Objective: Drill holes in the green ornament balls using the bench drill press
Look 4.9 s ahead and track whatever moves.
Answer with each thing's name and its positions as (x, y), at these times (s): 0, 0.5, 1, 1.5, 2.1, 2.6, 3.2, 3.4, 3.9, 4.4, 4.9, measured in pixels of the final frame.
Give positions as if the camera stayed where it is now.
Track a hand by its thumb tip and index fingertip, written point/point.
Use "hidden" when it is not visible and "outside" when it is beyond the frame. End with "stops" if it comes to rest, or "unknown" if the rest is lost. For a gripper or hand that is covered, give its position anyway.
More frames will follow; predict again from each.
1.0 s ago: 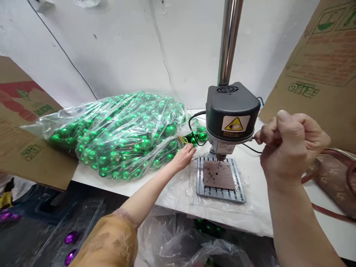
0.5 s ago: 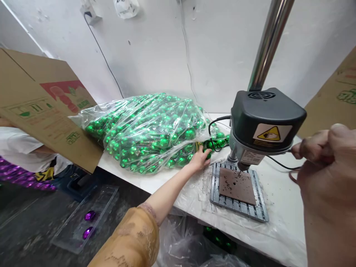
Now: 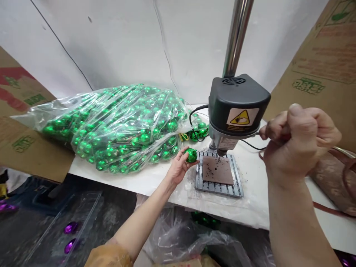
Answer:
green ornament ball: (191, 156) (209, 160) (218, 165) (219, 165) (219, 165) (219, 165) (222, 214) (206, 223) hidden hidden hidden
green ornament ball: hidden hidden hidden hidden hidden hidden hidden hidden hidden (197, 151) (214, 162)
drill press feed lever: (263, 133) (266, 132) (266, 132) (264, 138) (259, 140) (259, 141) (263, 130) (263, 130) (263, 130) (264, 130) (264, 132)
left hand: (188, 152)/(188, 148) (212, 165)/(206, 154) (221, 172)/(216, 158) (224, 173)/(217, 158) (223, 173)/(217, 158) (224, 172)/(217, 158) (224, 230)/(226, 211) (207, 247)/(217, 236) (197, 137)/(199, 134) (195, 147)/(195, 142) (217, 167)/(212, 154)
right hand: (290, 109)/(292, 134) (295, 106)/(292, 134) (292, 106)/(292, 133) (288, 125)/(289, 150) (275, 146)/(283, 166) (274, 148)/(283, 169) (288, 99)/(291, 127) stops

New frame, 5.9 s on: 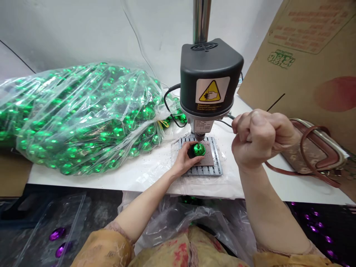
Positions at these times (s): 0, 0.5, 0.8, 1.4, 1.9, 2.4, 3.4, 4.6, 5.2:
green ornament ball: (199, 150) (199, 150) (199, 150) (198, 150) (192, 204) hidden hidden hidden hidden
left hand: (204, 157)/(198, 143) (204, 157)/(198, 143) (204, 157)/(197, 143) (204, 156)/(197, 144) (192, 205)/(192, 191) unknown
right hand: (253, 114)/(259, 138) (245, 128)/(255, 147) (242, 132)/(253, 149) (256, 102)/(259, 131) (263, 81)/(264, 114) (265, 81)/(262, 115) (268, 81)/(260, 115) (251, 117)/(260, 141) (239, 137)/(249, 154)

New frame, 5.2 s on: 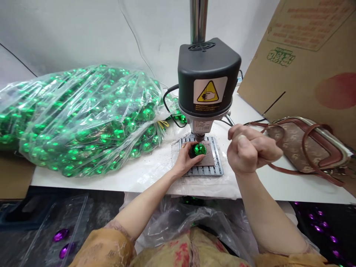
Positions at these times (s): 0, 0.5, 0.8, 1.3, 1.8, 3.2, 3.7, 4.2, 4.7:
green ornament ball: (200, 150) (195, 164) (189, 206) hidden hidden hidden hidden hidden hidden
drill press feed lever: (231, 123) (234, 112) (234, 112) (233, 113) (235, 113) (237, 114) (237, 114) (235, 117) (232, 119)
left hand: (204, 154)/(198, 143) (204, 171)/(194, 161) (196, 225)/(194, 205) unknown
right hand: (239, 137)/(249, 154) (257, 75)/(262, 111) (262, 76)/(263, 112) (265, 79)/(262, 113) (265, 81)/(258, 115) (267, 86)/(256, 118) (266, 88)/(255, 119) (258, 102)/(257, 131) (248, 123)/(254, 144)

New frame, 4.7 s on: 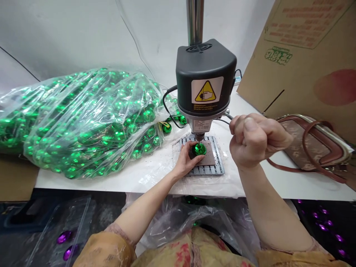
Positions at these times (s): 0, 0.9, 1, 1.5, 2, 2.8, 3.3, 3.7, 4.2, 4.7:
green ornament ball: (200, 150) (198, 150) (196, 158) hidden hidden hidden hidden hidden hidden hidden
green ornament ball: (166, 128) (166, 128) (166, 128) (166, 128) (170, 128) (196, 148) (201, 150) stops
drill press feed lever: (230, 117) (233, 113) (234, 112) (233, 112) (233, 110) (235, 113) (235, 112) (231, 117) (230, 119) (231, 115)
left hand: (205, 156)/(199, 144) (204, 156)/(195, 145) (203, 166)/(195, 155) (185, 183)/(190, 177) (172, 132)/(175, 128) (198, 151)/(194, 140) (205, 156)/(199, 143) stops
right hand: (246, 121)/(253, 142) (251, 88)/(256, 118) (253, 77)/(258, 109) (258, 77)/(257, 110) (258, 80)/(255, 112) (261, 78)/(256, 112) (259, 87)/(255, 118) (251, 112)/(256, 137) (240, 128)/(252, 147) (249, 104)/(255, 132)

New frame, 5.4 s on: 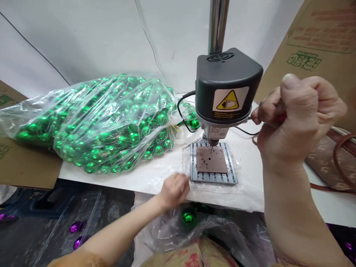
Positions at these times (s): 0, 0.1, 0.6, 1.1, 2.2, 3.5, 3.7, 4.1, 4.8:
green ornament ball: (194, 124) (194, 124) (191, 125) (192, 148) (213, 155) (212, 155) (212, 155) (209, 197) hidden
drill press feed lever: (254, 116) (253, 117) (252, 116) (254, 118) (256, 120) (249, 127) (249, 128) (255, 118) (254, 117)
right hand: (286, 79)/(289, 112) (285, 80)/(287, 114) (281, 86)/(286, 114) (287, 84)/(287, 116) (288, 90)/(281, 122) (260, 142)/(272, 159) (266, 135)/(272, 157) (279, 79)/(287, 112) (287, 82)/(288, 116)

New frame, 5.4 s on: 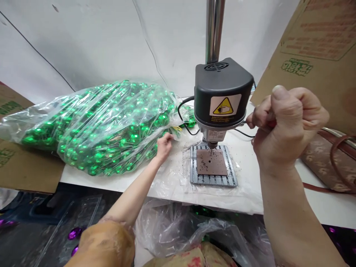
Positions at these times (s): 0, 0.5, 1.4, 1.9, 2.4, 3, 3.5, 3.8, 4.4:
green ornament ball: hidden hidden (181, 129) (181, 132) (191, 150) (204, 155) (211, 157) stops
left hand: (172, 140)/(176, 141) (155, 142)/(154, 136) (178, 143)/(184, 139) (184, 135)/(184, 129) (189, 147)/(187, 142) (208, 160)/(202, 149) (218, 163)/(211, 150) stops
right hand: (276, 90)/(276, 120) (280, 89)/(275, 122) (278, 91)/(277, 123) (277, 93)/(275, 124) (281, 93)/(278, 124) (282, 94)/(275, 124) (283, 95)/(277, 125) (284, 97)/(277, 125) (271, 124)/(274, 147)

